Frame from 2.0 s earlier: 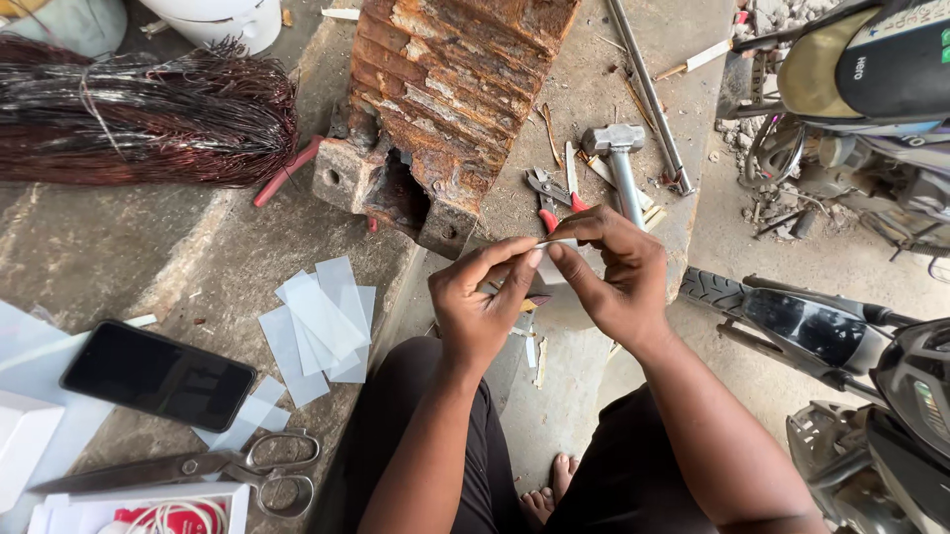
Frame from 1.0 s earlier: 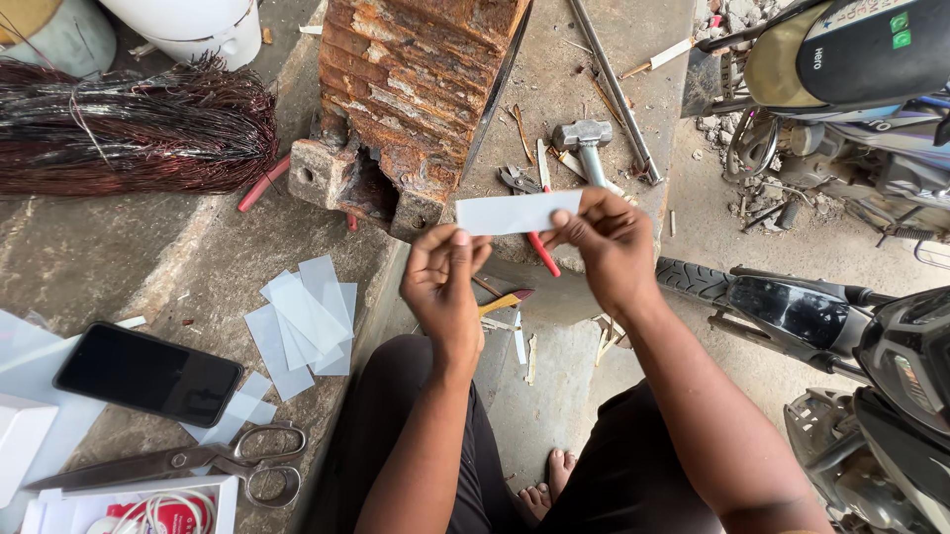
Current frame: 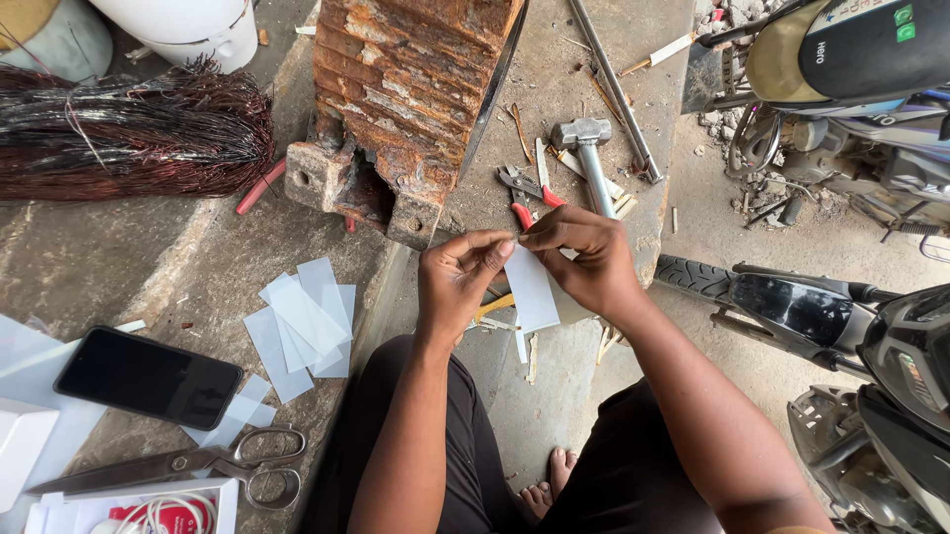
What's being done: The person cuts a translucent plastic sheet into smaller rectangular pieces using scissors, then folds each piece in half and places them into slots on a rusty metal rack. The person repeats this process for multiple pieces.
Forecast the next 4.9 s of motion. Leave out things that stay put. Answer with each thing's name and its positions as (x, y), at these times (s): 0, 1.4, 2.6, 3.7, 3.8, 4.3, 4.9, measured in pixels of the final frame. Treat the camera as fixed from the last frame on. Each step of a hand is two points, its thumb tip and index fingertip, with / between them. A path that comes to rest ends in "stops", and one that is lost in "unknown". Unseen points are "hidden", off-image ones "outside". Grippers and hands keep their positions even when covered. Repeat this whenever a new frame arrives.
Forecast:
translucent plastic strip: (530, 285) (522, 274) (521, 276) (525, 268) stops
right hand: (534, 251)/(529, 245) (516, 232)/(515, 225) (518, 241)/(513, 237) (522, 230)/(520, 228) (523, 229)/(524, 230) (513, 243)/(514, 232) (530, 229)/(535, 226)

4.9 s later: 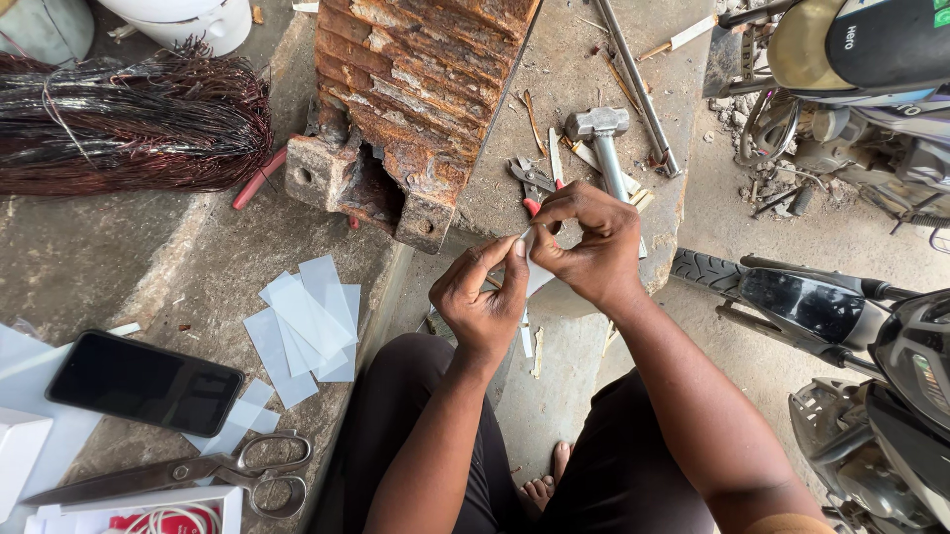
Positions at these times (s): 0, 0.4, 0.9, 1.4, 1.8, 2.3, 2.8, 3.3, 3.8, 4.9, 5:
translucent plastic strip: (536, 267) (514, 255) (522, 268) (532, 278) (586, 279) (537, 267) (535, 262) (518, 255) (528, 290) (533, 279) (530, 268)
left hand: (513, 247)/(506, 238) (489, 249)/(485, 236) (508, 251)/(504, 235) (517, 264)/(505, 255) (494, 258)/(486, 242) (521, 253)/(521, 237) (528, 252)/(523, 240) (501, 253)/(495, 239) (511, 256)/(504, 248) (525, 253)/(522, 238) (523, 252)/(520, 237)
right hand: (543, 226)/(549, 223) (544, 233)/(541, 217) (524, 255)/(519, 243) (551, 265)/(542, 256) (616, 238)/(617, 235) (538, 256)/(538, 238) (543, 251)/(544, 240) (538, 255)/(535, 236) (534, 265)/(523, 249) (539, 249)/(536, 237) (534, 248)/(535, 240)

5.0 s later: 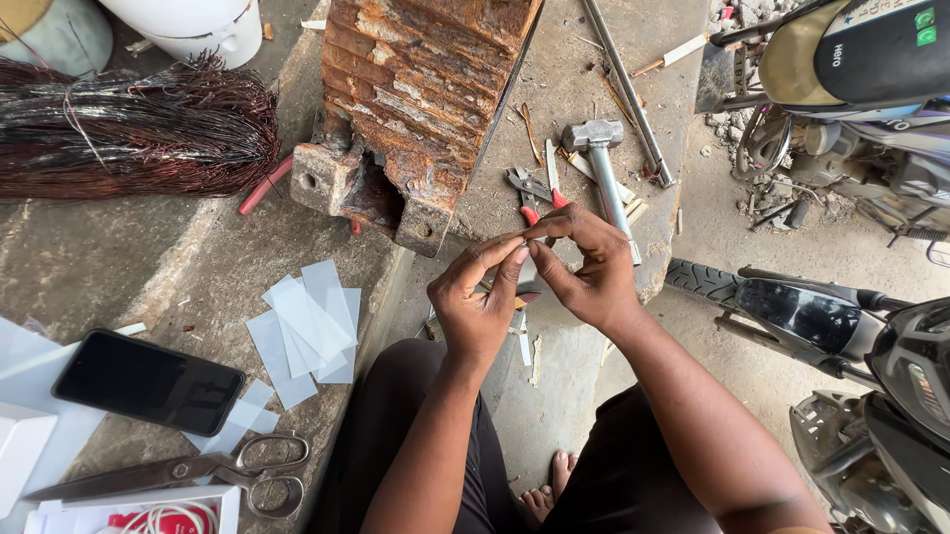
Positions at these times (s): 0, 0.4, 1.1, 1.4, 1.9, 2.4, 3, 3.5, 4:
translucent plastic strip: (528, 267) (506, 257) (530, 296) (521, 286) (534, 291) (560, 225) (536, 245) (557, 247) (528, 239)
left hand: (522, 251)/(519, 236) (491, 259)/(490, 251) (510, 262)/(507, 249) (507, 272)/(500, 263) (504, 274)/(496, 267) (500, 269)/(504, 251) (515, 249)/(513, 241) (527, 259)/(524, 243) (500, 241)/(500, 240)
right hand: (533, 248)/(533, 240) (571, 222)/(570, 224) (527, 264)/(519, 248) (530, 273)/(522, 255) (542, 270)/(544, 263) (550, 260)/(539, 243) (533, 269)/(526, 222) (544, 264)/(545, 221) (524, 265)/(523, 219)

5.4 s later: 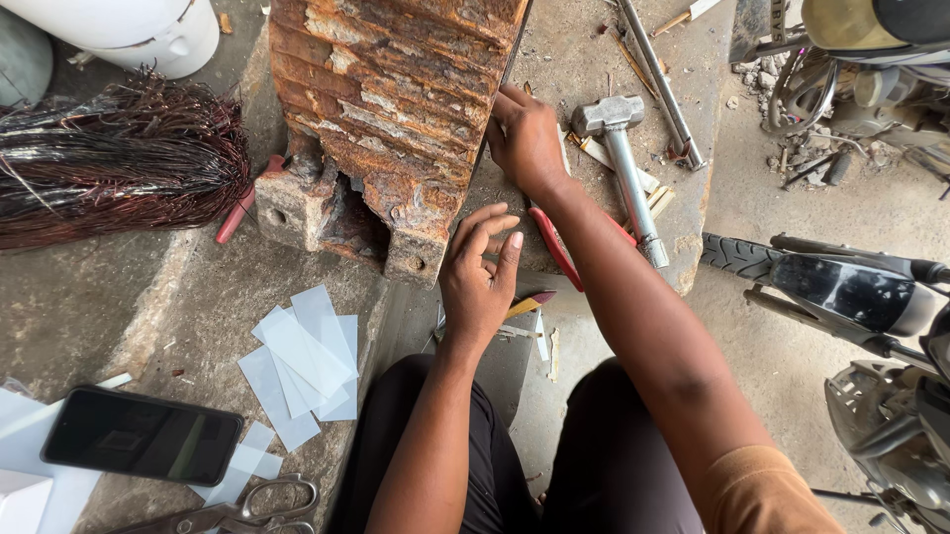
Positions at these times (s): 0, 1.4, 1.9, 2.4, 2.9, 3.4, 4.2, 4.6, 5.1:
translucent plastic strip: hidden hidden hidden (479, 112) (474, 110) (467, 109) (456, 108) (467, 104) (467, 104)
left hand: (519, 235)/(515, 217) (520, 233)/(517, 222) (528, 234)/(525, 223) (540, 236)/(536, 223) (503, 227)/(491, 212) (503, 228)/(492, 211) (494, 227)/(485, 211) (480, 228)/(473, 218) (485, 231)/(480, 220)
right hand: (491, 120)/(490, 111) (487, 124)/(493, 122) (481, 122)/(484, 121) (482, 121)/(484, 119) (478, 119)/(481, 110) (474, 124)/(476, 115) (466, 118)/(469, 107) (490, 98)/(494, 95) (512, 84)/(522, 91)

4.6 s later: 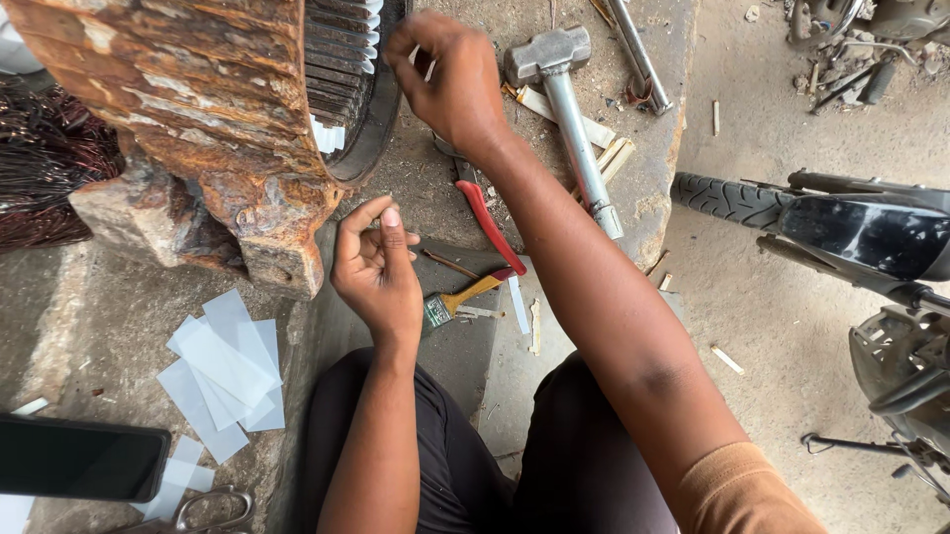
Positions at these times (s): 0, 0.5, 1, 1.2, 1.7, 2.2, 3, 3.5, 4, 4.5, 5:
translucent plastic strip: (223, 363) (223, 363) (223, 363) (223, 363) (223, 363) (223, 363) (223, 363) (210, 386) (332, 342) (466, 294) (464, 301)
left hand: (395, 215)/(390, 203) (403, 217)/(399, 205) (415, 219)/(409, 208) (414, 215)/(408, 205) (413, 207)/(407, 197) (411, 217)/(401, 200) (446, 242)/(433, 220) (444, 250)/(428, 227) (445, 242)/(430, 218) (405, 252)/(429, 228) (431, 251)/(438, 231)
right hand: (396, 57)/(398, 52) (419, 37)/(433, 44) (315, 57)/(256, 18) (284, 67)/(241, 31) (303, 43)/(268, 19) outside (267, 413)/(233, 396) (267, 431)/(259, 427) (258, 416)/(246, 410) (462, 235)/(458, 228) (478, 255)/(453, 249)

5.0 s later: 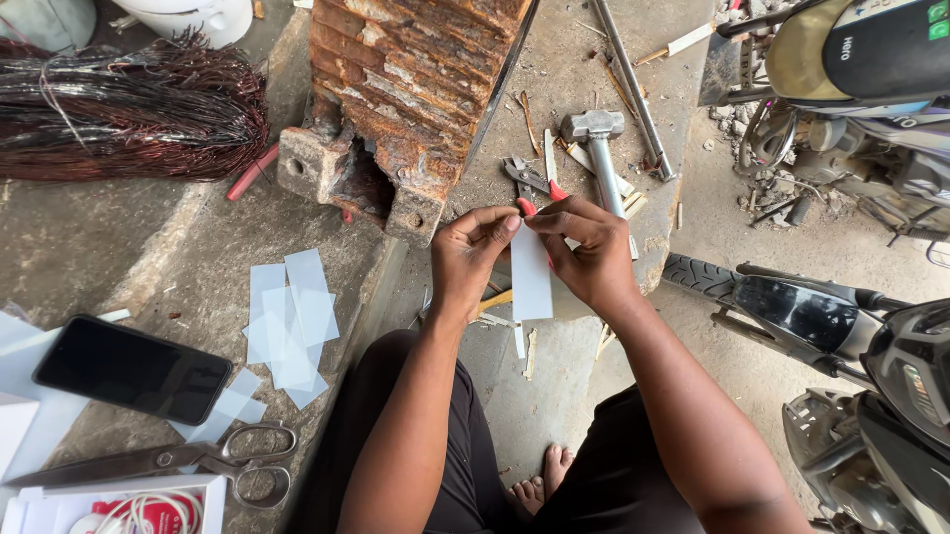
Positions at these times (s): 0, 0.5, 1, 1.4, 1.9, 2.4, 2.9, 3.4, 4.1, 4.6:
translucent plastic strip: (530, 270) (532, 261) (534, 264) (529, 262) (526, 257) (527, 254) (530, 255) (521, 257) (533, 239) (538, 253)
left hand: (515, 223)/(517, 212) (519, 223)/(514, 206) (520, 226)/(513, 207) (512, 222)/(510, 215) (512, 224)/(507, 214) (518, 230)/(515, 215) (506, 224)/(515, 211) (507, 226)/(511, 219) (511, 233)/(510, 222) (521, 246)/(517, 239)
right hand: (548, 232)/(534, 222) (537, 221)/(534, 212) (534, 214)/(531, 209) (526, 218)/(525, 212) (530, 224)/(527, 216) (526, 221)/(527, 216) (526, 219)/(531, 212) (525, 232)/(523, 218) (521, 234)/(527, 227) (533, 251)/(537, 240)

